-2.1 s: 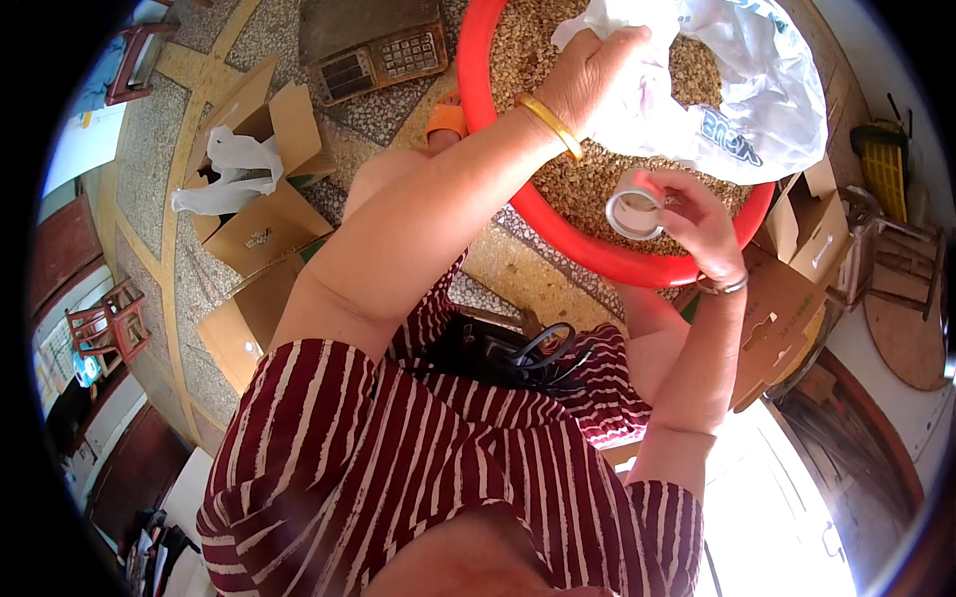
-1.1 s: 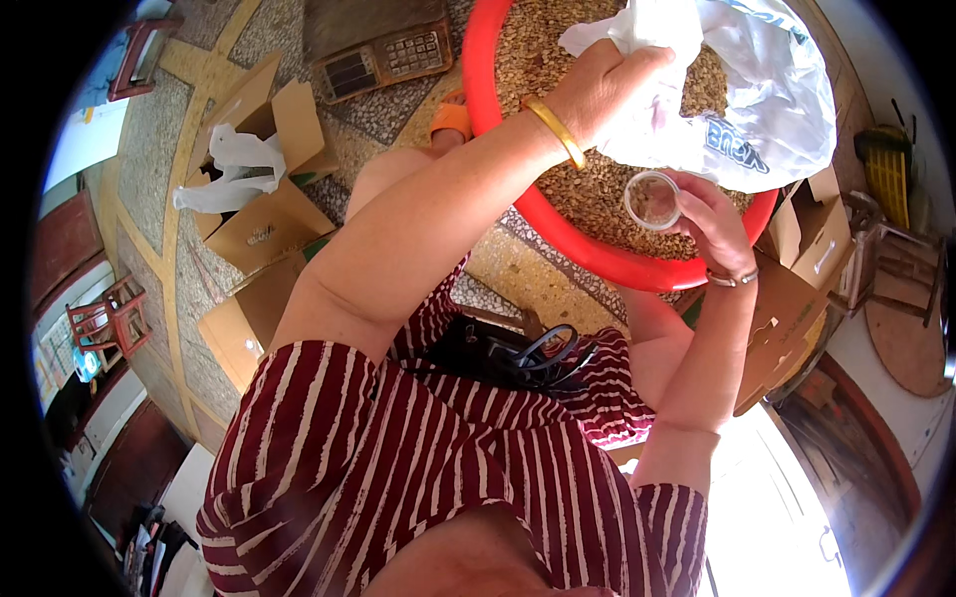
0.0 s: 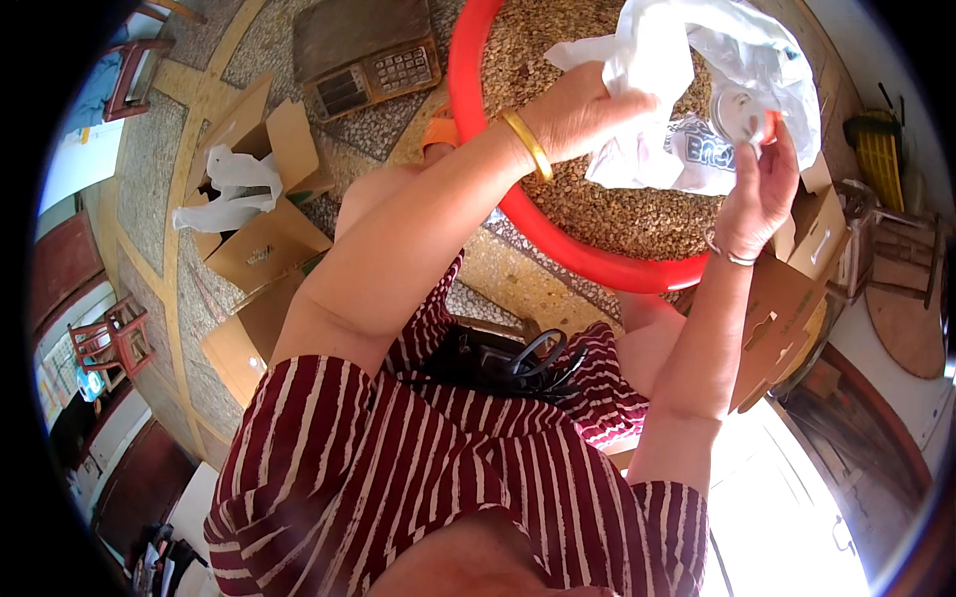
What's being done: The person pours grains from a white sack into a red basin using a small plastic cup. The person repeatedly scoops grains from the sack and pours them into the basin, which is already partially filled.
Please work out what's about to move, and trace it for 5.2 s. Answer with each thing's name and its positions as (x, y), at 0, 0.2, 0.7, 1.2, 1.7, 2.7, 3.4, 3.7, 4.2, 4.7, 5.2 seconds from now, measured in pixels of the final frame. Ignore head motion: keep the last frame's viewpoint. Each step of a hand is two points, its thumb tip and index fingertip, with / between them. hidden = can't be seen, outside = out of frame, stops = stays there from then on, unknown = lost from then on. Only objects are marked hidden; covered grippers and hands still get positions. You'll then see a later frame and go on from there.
white plastic bag with blue lettering: (699, 97) (688, 89) (688, 92) (685, 87) (715, 103) (699, 79) (686, 82) (687, 79) (711, 100) (708, 91) (683, 80)
small clear plastic cup with orange label: (742, 116) (719, 180) (639, 176) (624, 184) (743, 162) (692, 186) (610, 174) (618, 191) (731, 124) (730, 101) (637, 195)
left hand: (656, 105)/(657, 108) (635, 58)/(649, 73) (635, 54)/(651, 71) (634, 59)/(647, 80) (669, 136)/(667, 123) (631, 47)/(641, 44) (636, 46)/(647, 54) (632, 46)/(641, 53) (661, 125)/(664, 112) (659, 121)/(662, 109) (637, 55)/(646, 68)
right hand: (739, 144)/(777, 123) (756, 203)/(741, 155) (623, 172)/(640, 158) (643, 174)/(634, 171) (782, 184)/(761, 148) (723, 200)/(708, 151) (599, 178)/(614, 167) (645, 180)/(628, 169) (751, 143)/(757, 126) (716, 126)/(747, 99) (668, 202)/(647, 163)

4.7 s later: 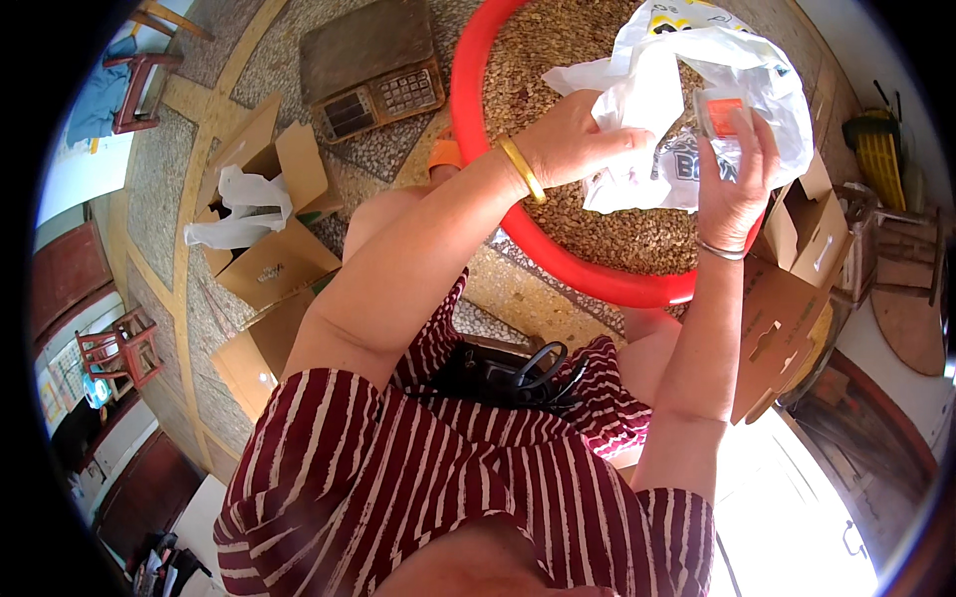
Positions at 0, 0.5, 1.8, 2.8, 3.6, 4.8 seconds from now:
white plastic bag with blue lettering: (696, 107) (671, 99) (687, 95) (705, 106) (684, 104) (689, 99)
small clear plastic cup with orange label: (720, 115) (633, 213) (676, 214) (723, 118) (644, 186) (664, 234)
left hand: (649, 140)/(653, 127) (626, 77)/(636, 89) (633, 92)/(635, 80) (626, 115)/(631, 90) (625, 77)/(632, 80) (634, 86)/(637, 77)
right hand: (708, 140)/(736, 112) (662, 218)/(643, 180) (722, 224)/(687, 181) (724, 147)/(759, 126) (632, 185)/(646, 163) (702, 232)/(670, 192)

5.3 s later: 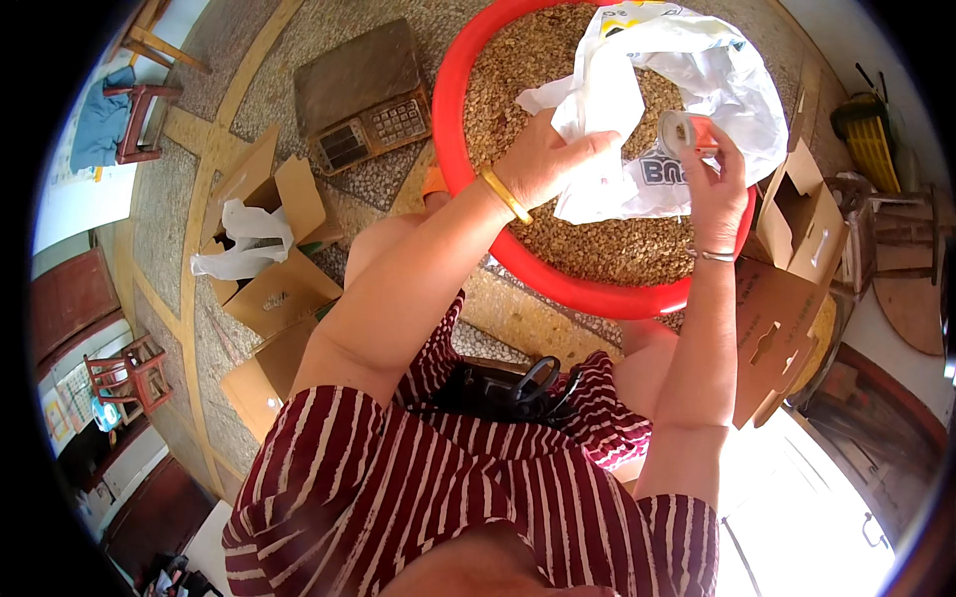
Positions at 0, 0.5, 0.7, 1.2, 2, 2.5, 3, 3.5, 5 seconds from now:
white plastic bag with blue lettering: (666, 113) (665, 112) (660, 108) (647, 112) (642, 111) (659, 116) (663, 118) (649, 116) (657, 119)
small clear plastic cup with orange label: (687, 134) (691, 114) (691, 143) (591, 212) (584, 231) (688, 147) (674, 109) (620, 234) (687, 206)
left hand: (614, 142)/(616, 116) (605, 137)/(608, 111) (599, 117)/(599, 94) (590, 94)/(597, 89) (595, 94)/(597, 90) (584, 108)/(588, 91) (585, 108)/(591, 104) (586, 83)/(578, 66) (595, 110)/(602, 99)
right hand: (686, 150)/(707, 127) (679, 142)/(711, 113) (714, 170)/(721, 135) (587, 210)/(596, 189) (604, 220)/(595, 209) (710, 165)/(715, 136) (663, 138)/(684, 105) (653, 230)/(630, 198) (738, 205)/(687, 181)

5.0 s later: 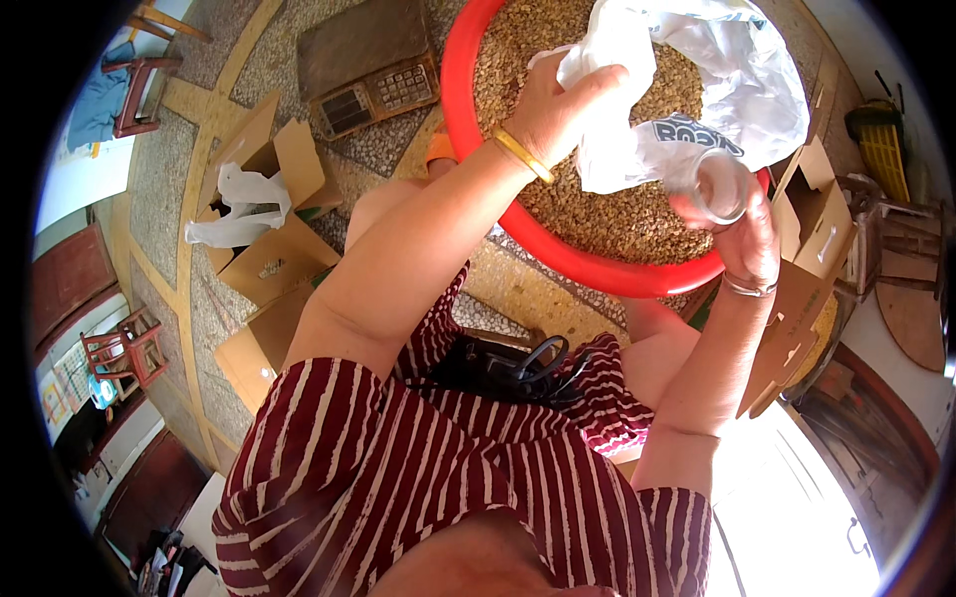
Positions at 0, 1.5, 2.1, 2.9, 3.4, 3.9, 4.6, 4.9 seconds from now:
small clear plastic cup with orange label: (708, 187) (654, 201) (645, 205) (704, 104) (716, 90) (634, 200) (632, 197) (635, 206)
left hand: (621, 77)/(627, 67) (602, 46)/(628, 41) (610, 46)/(635, 44) (606, 73)/(630, 78) (602, 64)/(624, 72) (591, 44)/(620, 42) (595, 46)/(622, 45) (597, 51)/(618, 61)
right hand: (762, 191)/(709, 161) (649, 211)/(663, 182) (658, 200)/(659, 198) (689, 123)/(724, 95) (700, 117)/(744, 92) (635, 207)/(643, 178) (622, 200)/(628, 186) (656, 195)/(644, 191)

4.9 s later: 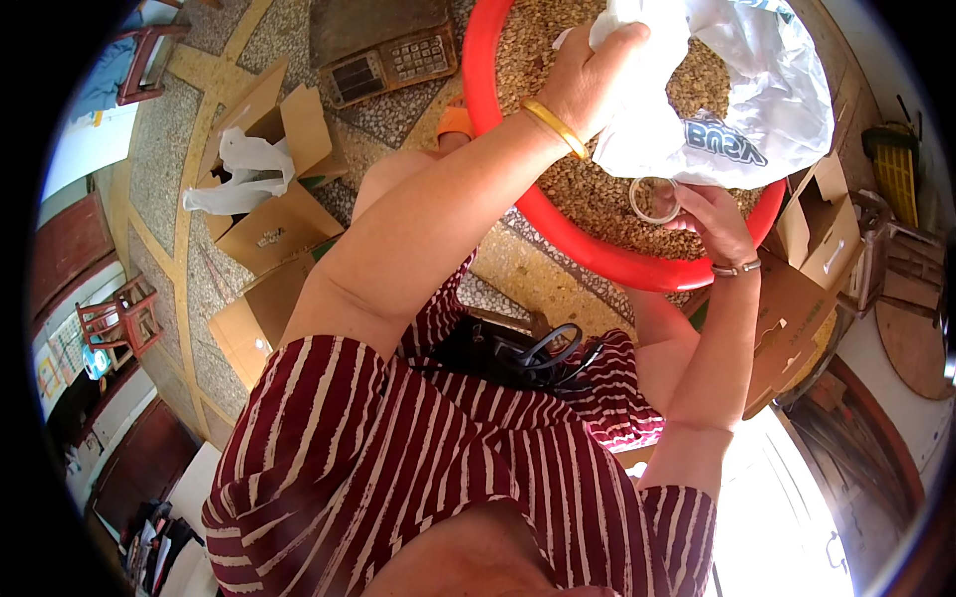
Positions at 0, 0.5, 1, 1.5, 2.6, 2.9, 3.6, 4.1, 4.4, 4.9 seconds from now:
small clear plastic cup with orange label: (656, 199) (748, 160) (733, 95) (750, 155) (648, 198) (686, 220) (732, 98) (711, 168) (633, 186) (623, 183)
left hand: (640, 36)/(659, 49) (661, 65)/(675, 72) (663, 66)/(676, 79) (643, 41)/(657, 53) (640, 31)/(663, 30) (643, 38)/(658, 53) (658, 57)/(671, 69) (636, 32)/(653, 47) (631, 25)/(650, 39) (634, 27)/(650, 47)
right hand: (680, 189)/(665, 183) (788, 173)/(756, 142) (719, 121)/(755, 88) (784, 183)/(758, 135) (667, 193)/(659, 185) (724, 214)/(692, 182) (719, 124)/(750, 92) (748, 191)/(735, 143) (634, 195)/(639, 165) (619, 183)/(629, 168)

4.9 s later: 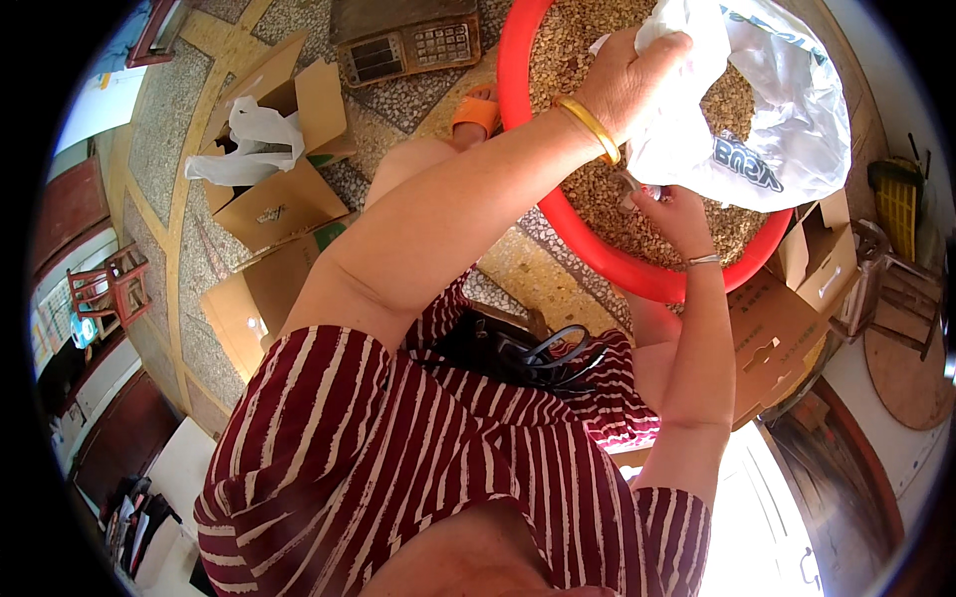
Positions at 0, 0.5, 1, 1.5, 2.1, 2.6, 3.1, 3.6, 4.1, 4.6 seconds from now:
white plastic bag with blue lettering: (738, 104) (744, 113) (732, 107) (733, 101) (749, 104) (748, 115) (741, 105) (750, 110) (757, 117) (752, 108)
small clear plastic cup with orange label: (639, 193) (680, 234) (786, 175) (772, 130) (732, 217) (656, 193) (632, 189) (720, 235) (746, 117) (768, 181)
left hand: (683, 46)/(692, 66) (685, 48)/(697, 67) (728, 91)/(731, 103) (722, 88)/(729, 99) (685, 37)/(700, 53) (678, 37)/(695, 57) (675, 32)/(692, 43) (677, 40)/(695, 50) (688, 55)/(699, 67) (669, 29)/(682, 42)
right hand: (636, 192)/(646, 178) (711, 233)/(690, 197) (808, 198)/(803, 169) (756, 146)/(785, 122) (765, 233)/(744, 184) (647, 193)/(661, 175) (651, 188)/(648, 179) (767, 247)/(734, 196) (738, 140)/(767, 113) (801, 204)/(783, 163)

